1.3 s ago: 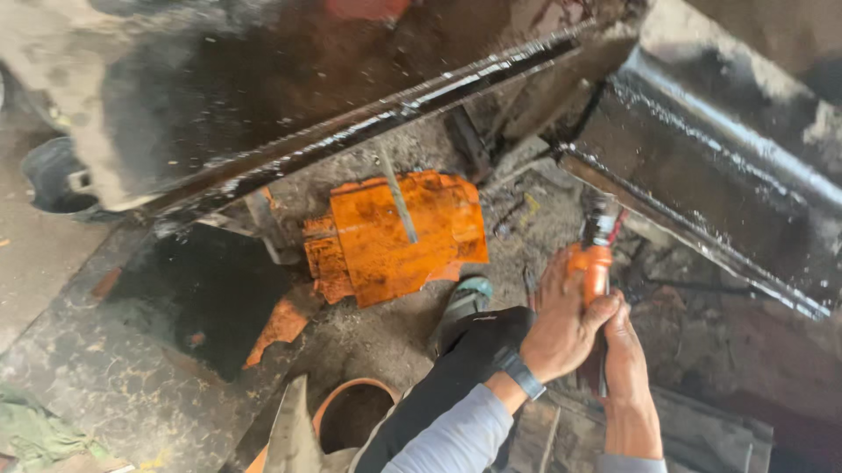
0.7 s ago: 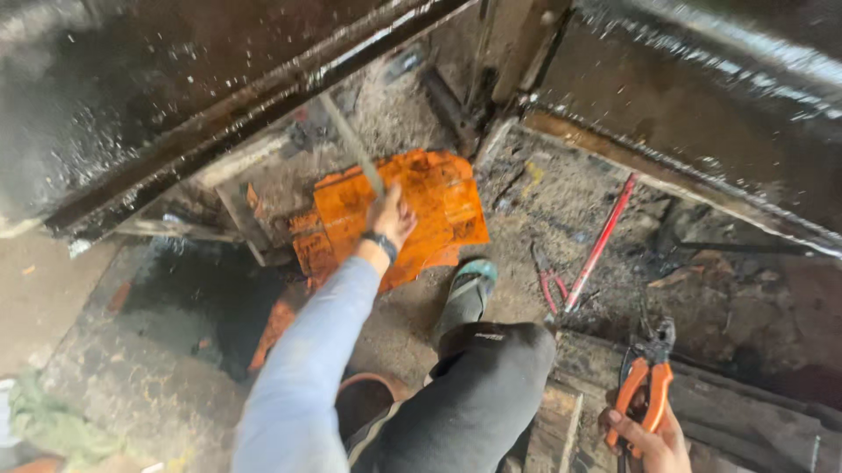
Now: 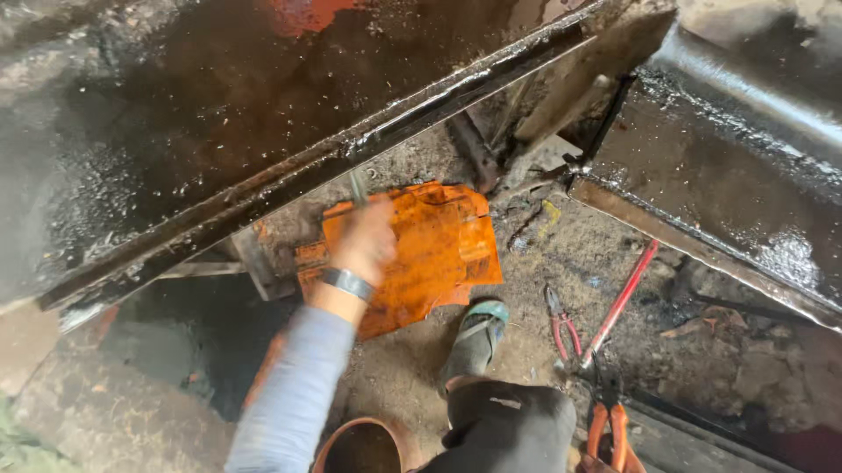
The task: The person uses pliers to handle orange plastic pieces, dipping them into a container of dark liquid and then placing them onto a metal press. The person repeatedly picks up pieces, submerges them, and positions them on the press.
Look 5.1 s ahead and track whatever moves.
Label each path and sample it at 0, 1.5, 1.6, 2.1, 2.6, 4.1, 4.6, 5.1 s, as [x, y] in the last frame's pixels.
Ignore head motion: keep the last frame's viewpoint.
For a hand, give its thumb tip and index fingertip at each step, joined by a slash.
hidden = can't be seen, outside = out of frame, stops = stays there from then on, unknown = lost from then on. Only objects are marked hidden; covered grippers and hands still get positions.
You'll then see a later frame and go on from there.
orange-handled pliers: [608, 427] [470, 265] [456, 279] [460, 274] [457, 255] [553, 317] outside outside
dark metal flat-jawed tongs: hidden [440, 343] [430, 352] [435, 351] [425, 329] hidden outside outside
pale metal lever bar: [358, 191] [363, 223] [343, 234] [339, 221] [357, 191] hidden hidden hidden
left hand: [381, 210]/[379, 217] [381, 245]/[362, 239] [380, 255]/[354, 248] [369, 249]/[347, 234] [373, 206]/[372, 205] [549, 195]/[555, 193] outside outside
right hand: [589, 442]/[613, 410] [441, 299]/[451, 278] [437, 299]/[449, 279] [432, 291]/[440, 271] [424, 277]/[436, 263] [510, 361]/[536, 310] outside outside

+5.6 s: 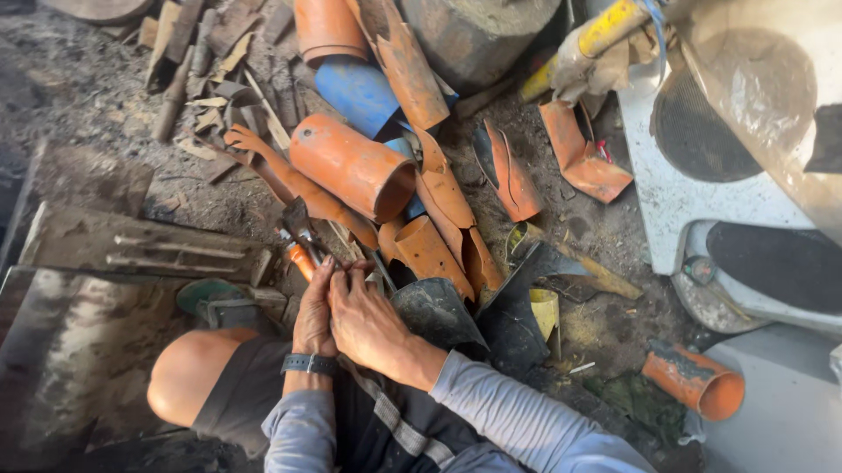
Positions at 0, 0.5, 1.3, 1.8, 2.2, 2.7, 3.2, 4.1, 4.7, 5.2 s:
orange-handled pliers: [300, 256] [326, 248] [284, 228] outside outside outside outside outside hidden hidden
dark metal flat-jawed tongs: [311, 246] [344, 241] [305, 228] outside outside outside outside outside outside outside
perforated orange pipe piece: [432, 259] [432, 259] [465, 225] [160, 174] outside outside outside stops
left hand: [326, 263]/[345, 266] [353, 252]/[359, 256] [317, 233]/[324, 237] outside outside outside outside outside outside outside
right hand: [338, 308]/[341, 285] [361, 307]/[369, 265] [483, 229]/[487, 210] [269, 117]/[270, 116] outside outside outside outside outside outside

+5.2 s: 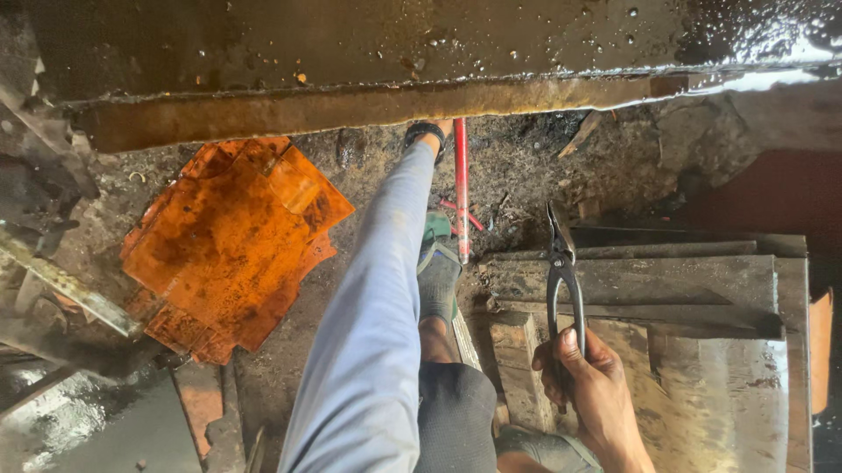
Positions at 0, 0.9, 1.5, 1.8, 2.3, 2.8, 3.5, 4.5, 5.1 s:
orange-handled pliers: hidden hidden hidden [408, 136] [440, 146] [451, 221] [454, 364] [386, 355] [386, 359]
dark metal flat-jawed tongs: [563, 282] [563, 284] [568, 289] [586, 294] [618, 306] [633, 324] [493, 416] [430, 383] [433, 393]
wooden-handled machete: [824, 13] [824, 13] [824, 13] [824, 13] [824, 13] [824, 13] outside [574, 376] [556, 276]
left hand: [447, 103]/[445, 110] [413, 95]/[421, 102] [428, 87]/[430, 104] [429, 100]/[426, 119] [443, 100]/[439, 112] [468, 244]/[462, 246] [507, 384]/[501, 395] [438, 354]/[431, 363] [441, 365]/[437, 374]
right hand: [570, 332]/[553, 354] [570, 334]/[551, 356] [573, 336]/[554, 358] [588, 352]/[569, 367] [615, 361]/[597, 366] [621, 408]/[617, 420] [746, 176]/outside outside [564, 441]/[592, 427]

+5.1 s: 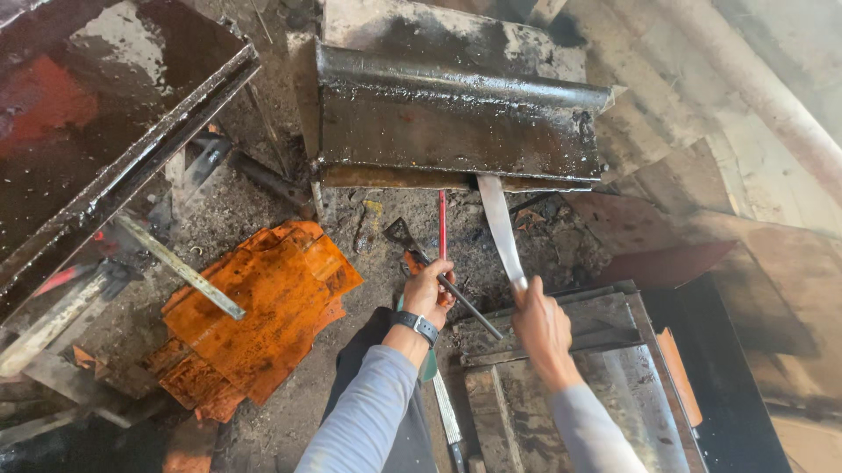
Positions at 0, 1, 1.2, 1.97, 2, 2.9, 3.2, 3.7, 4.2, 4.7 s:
orange-handled pliers: [413, 263] [421, 266] [418, 265] [416, 260] [417, 262] [412, 257] [411, 257] [437, 264] [441, 259] [445, 259]
dark metal flat-jawed tongs: [443, 281] [449, 286] [448, 284] [446, 281] [446, 282] [443, 276] [441, 276] [466, 297] [467, 289] [470, 288]
wooden-handled machete: [504, 236] [509, 240] [500, 277] [505, 253] [507, 256] [487, 208] [501, 247] [516, 312] [599, 255] [591, 109]
flattened orange plastic sheet: hidden hidden hidden hidden hidden hidden [465, 185] [464, 207] [465, 195] [465, 195]
left hand: [448, 262]/[445, 269] [455, 269]/[449, 275] [453, 265]/[447, 270] [452, 265]/[448, 268] [452, 265]/[448, 268] [448, 260]/[444, 267] [447, 259]/[442, 270] [470, 273]/[456, 280] [472, 269]/[458, 281] [478, 271]/[471, 276]
right hand: [519, 307]/[533, 294] [517, 309]/[524, 308] [516, 352]/[523, 350] [524, 338]/[532, 332] [527, 339]/[536, 330] [483, 266]/[491, 267] [503, 312]/[508, 303] [537, 402]/[546, 389] [594, 347]/[600, 335] [598, 173]/[622, 163]

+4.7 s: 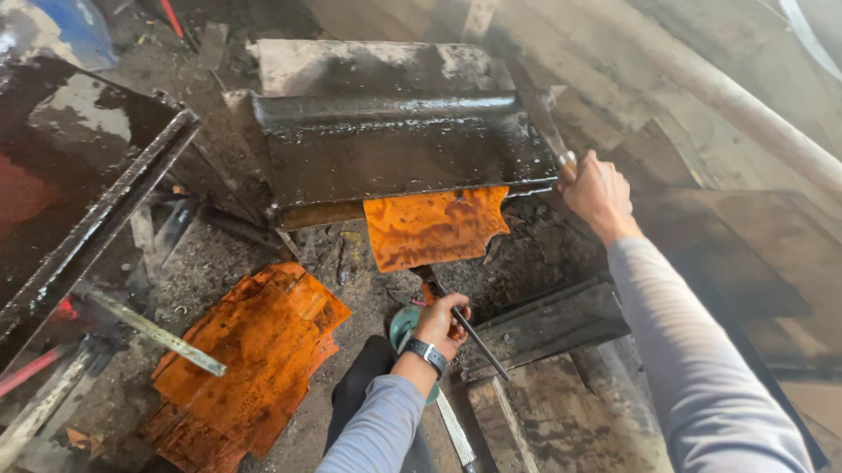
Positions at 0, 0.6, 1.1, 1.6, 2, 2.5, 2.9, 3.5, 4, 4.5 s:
orange-handled pliers: [429, 292] [434, 295] [446, 301] [439, 293] [447, 283] [532, 401] [430, 359] [281, 405] [307, 420] [363, 338]
dark metal flat-jawed tongs: [459, 317] [465, 322] [529, 364] [566, 438] [564, 436] [587, 429] [585, 429] [576, 440] [571, 447] [581, 451]
flattened orange plastic sheet: [434, 226] [434, 226] [434, 226] [434, 226] [435, 237] [534, 341] [388, 305] [232, 349] [242, 327] [242, 327]
left hand: [464, 297]/[458, 304] [470, 299]/[466, 304] [465, 320]/[460, 319] [453, 308]/[437, 297] [460, 308]/[450, 298] [569, 447]/[552, 446] [470, 380]/[462, 380] [301, 403]/[307, 399] [303, 399]/[310, 401] [385, 343]/[379, 347]
right hand: [564, 181]/[585, 167] [476, 351]/[485, 305] [536, 427]/[530, 414] outside outside/[559, 466] [574, 445]/[572, 434] [576, 445]/[569, 433] [570, 460]/[568, 445] [566, 467]/[565, 453] outside/[569, 470]

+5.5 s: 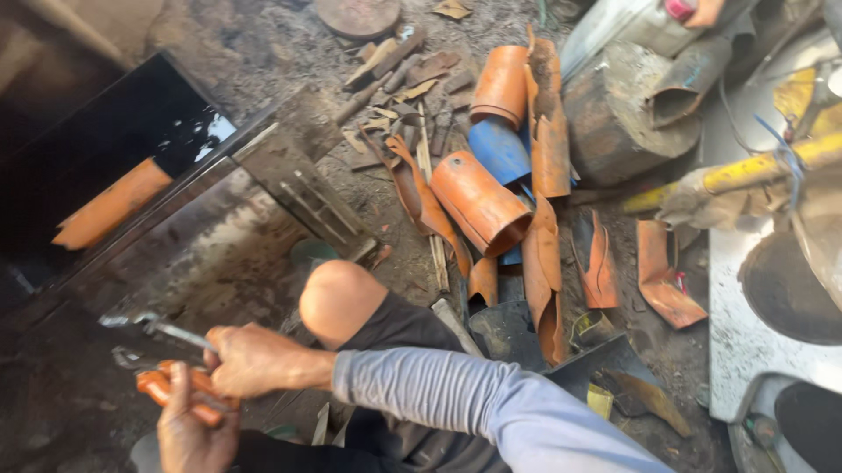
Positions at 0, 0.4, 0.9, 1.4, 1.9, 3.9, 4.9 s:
orange-handled pliers: [178, 390] [178, 313] [229, 251] [199, 262] [234, 250] hidden [334, 230]
dark metal flat-jawed tongs: [178, 335] [186, 276] [251, 237] [232, 246] [261, 235] hidden [354, 214]
bent orange pipe piece: [662, 279] [662, 279] [662, 279] [662, 279] [662, 279] [676, 338] [427, 246]
left hand: [181, 370]/[201, 363] [214, 303]/[218, 300] [259, 249]/[262, 254] [230, 268]/[234, 274] [262, 256]/[268, 260] unknown
right hand: [215, 377]/[215, 366] [231, 331]/[239, 310] [268, 286]/[280, 269] [236, 299]/[251, 282] [285, 291]/[293, 274] [707, 350]/[718, 350] [464, 290]/[463, 290]

